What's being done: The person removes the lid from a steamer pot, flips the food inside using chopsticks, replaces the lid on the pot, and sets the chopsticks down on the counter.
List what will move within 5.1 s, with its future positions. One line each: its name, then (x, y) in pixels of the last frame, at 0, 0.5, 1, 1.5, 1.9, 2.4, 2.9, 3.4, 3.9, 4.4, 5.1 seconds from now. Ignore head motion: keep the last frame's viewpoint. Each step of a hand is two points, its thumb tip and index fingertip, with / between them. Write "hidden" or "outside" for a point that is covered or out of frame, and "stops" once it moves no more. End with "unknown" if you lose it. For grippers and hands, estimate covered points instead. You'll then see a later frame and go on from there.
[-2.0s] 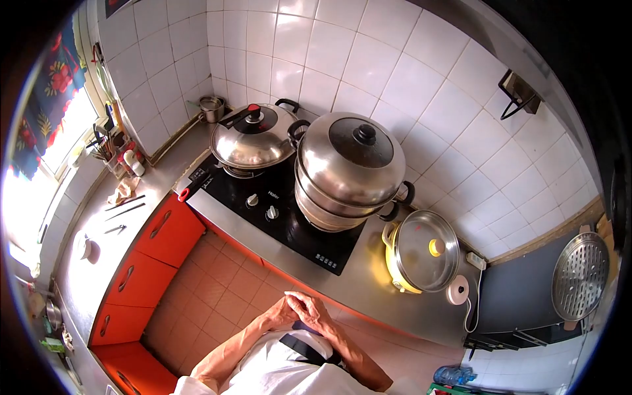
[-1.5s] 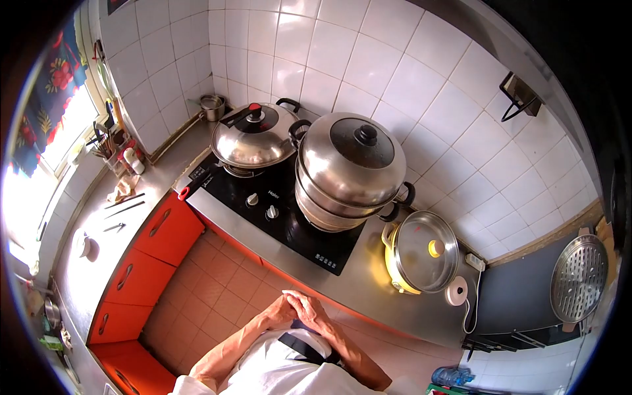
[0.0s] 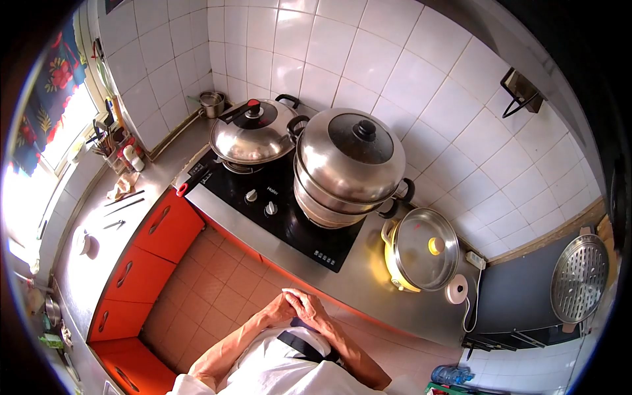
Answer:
left hand: (301, 311)/(302, 305) (299, 311)/(302, 305) (298, 312)/(301, 306) (302, 308)/(301, 306) (302, 310)/(303, 305) (300, 309)/(302, 305) (299, 311)/(303, 309) (283, 308)/(285, 305) (264, 314)/(266, 313) (219, 302)/(224, 307) (138, 220)/(140, 216)
right hand: (289, 296)/(286, 290) (290, 297)/(286, 291) (288, 297)/(286, 292) (289, 296)/(286, 290) (290, 296)/(286, 291) (288, 297)/(285, 291) (284, 298)/(281, 293) (266, 296)/(265, 291) (243, 303)/(244, 299) (228, 303)/(227, 297) (213, 260)/(215, 257)

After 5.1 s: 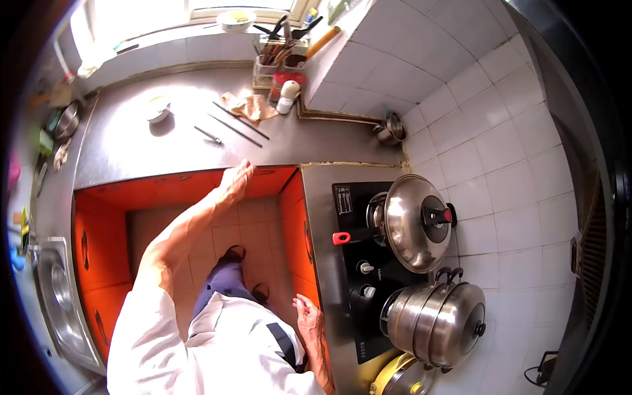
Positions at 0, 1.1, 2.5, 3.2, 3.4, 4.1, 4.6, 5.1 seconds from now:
domed steel steamer lid with black knob: (461, 325) (461, 325) (461, 325) (461, 325) (461, 325) (459, 330) (460, 326) (504, 308)
pair of dark chopsticks: (238, 125) (232, 128) (418, 351) outside outside outside outside outside
left hand: (247, 175)/(252, 172) (242, 135)/(247, 131) (379, 356)/(402, 355) outside outside (481, 343)/(488, 324) (487, 333)/(492, 318) (522, 290)/(509, 287)
right hand: (299, 302)/(299, 295) (299, 264)/(300, 260) (389, 371)/(399, 358) outside outside outside outside outside

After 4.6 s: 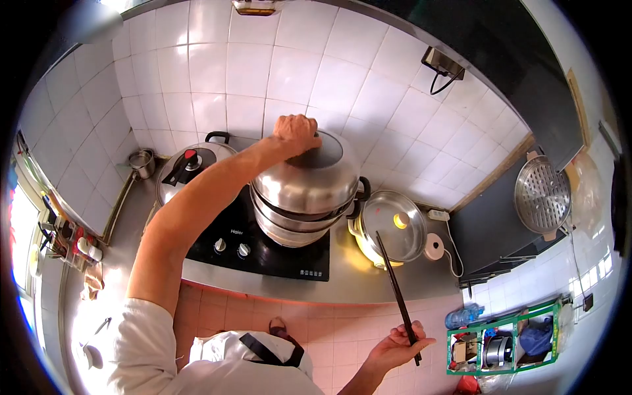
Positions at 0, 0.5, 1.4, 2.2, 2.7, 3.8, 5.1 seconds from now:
domed steel steamer lid with black knob: (306, 170) (307, 110) (287, 106) (287, 108) (284, 111) (291, 115) (283, 112)
pair of dark chopsticks: (398, 295) (389, 275) (345, 233) (370, 237) (322, 195) (326, 202) (333, 180)
left hand: (319, 142)/(305, 131) (279, 87)/(269, 105) (256, 87)/(249, 109) (254, 88)/(247, 110) (251, 88)/(245, 110) (256, 93)/(251, 111) (251, 95)/(245, 116)
right hand: (437, 342)/(414, 332) (438, 319)/(410, 302) (350, 240)/(349, 236) (382, 229)/(373, 228) (325, 196)/(327, 193) (328, 203)/(328, 200) (339, 175)/(338, 177)

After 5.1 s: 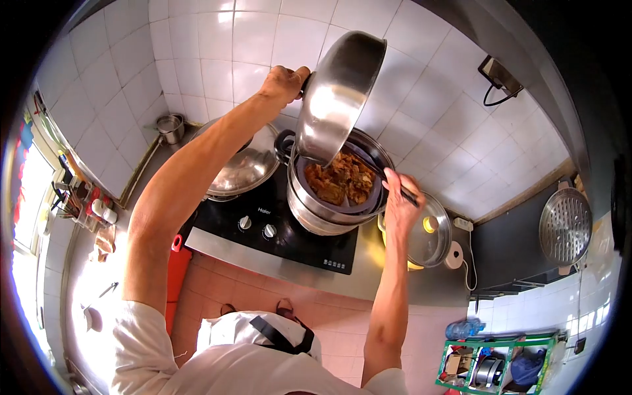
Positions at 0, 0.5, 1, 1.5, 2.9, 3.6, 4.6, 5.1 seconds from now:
domed steel steamer lid with black knob: (339, 96) (332, 93) (330, 98) (334, 106) (335, 106) (339, 118) (357, 156) (351, 162)
pair of dark chopsticks: (383, 177) (382, 176) (407, 205) (398, 217) (390, 199) (396, 206) (427, 260) (425, 268)
left hand: (306, 72)/(298, 93) (299, 71)/(291, 92) (299, 74)/(291, 94) (305, 77)/(299, 98) (302, 84)/(296, 104) (310, 88)/(296, 95) (368, 119)/(352, 107) (377, 140)/(365, 127)
right hand: (390, 173)/(389, 175) (395, 167)/(391, 172) (421, 202)/(417, 202) (416, 219)/(410, 220) (410, 202)/(402, 204) (418, 208)/(407, 211) (449, 295)/(438, 293) (442, 304)/(436, 304)

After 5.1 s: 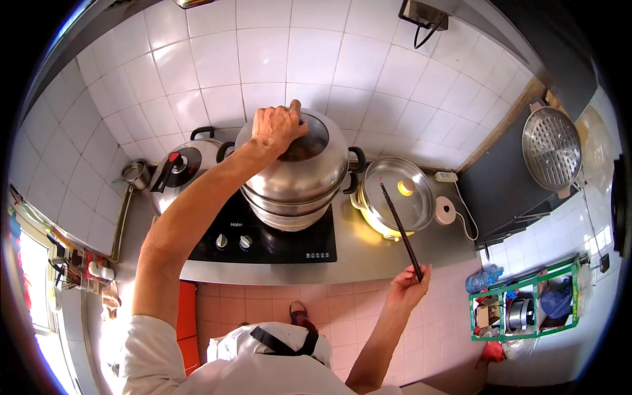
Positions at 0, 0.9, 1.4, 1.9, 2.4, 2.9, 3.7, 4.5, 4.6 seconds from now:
pair of dark chopsticks: (402, 234) (364, 343) (363, 362) (359, 365) (364, 309) (333, 362) (370, 268) (349, 239) (352, 240)
left hand: (305, 122)/(289, 114) (223, 144)/(224, 141) (161, 215)/(173, 209) (192, 250)/(205, 252) (203, 264)/(217, 272) (201, 268)/(215, 277) (205, 270)/(219, 280) (204, 276)/(216, 286) (205, 275)/(216, 285)
right hand: (432, 266)/(425, 268) (434, 259)/(421, 284) (427, 271)/(406, 304) (423, 271)/(407, 299) (396, 279)/(389, 294) (389, 267)/(377, 299) (386, 295)/(379, 291) (358, 258)/(348, 254) (357, 260)/(347, 256)

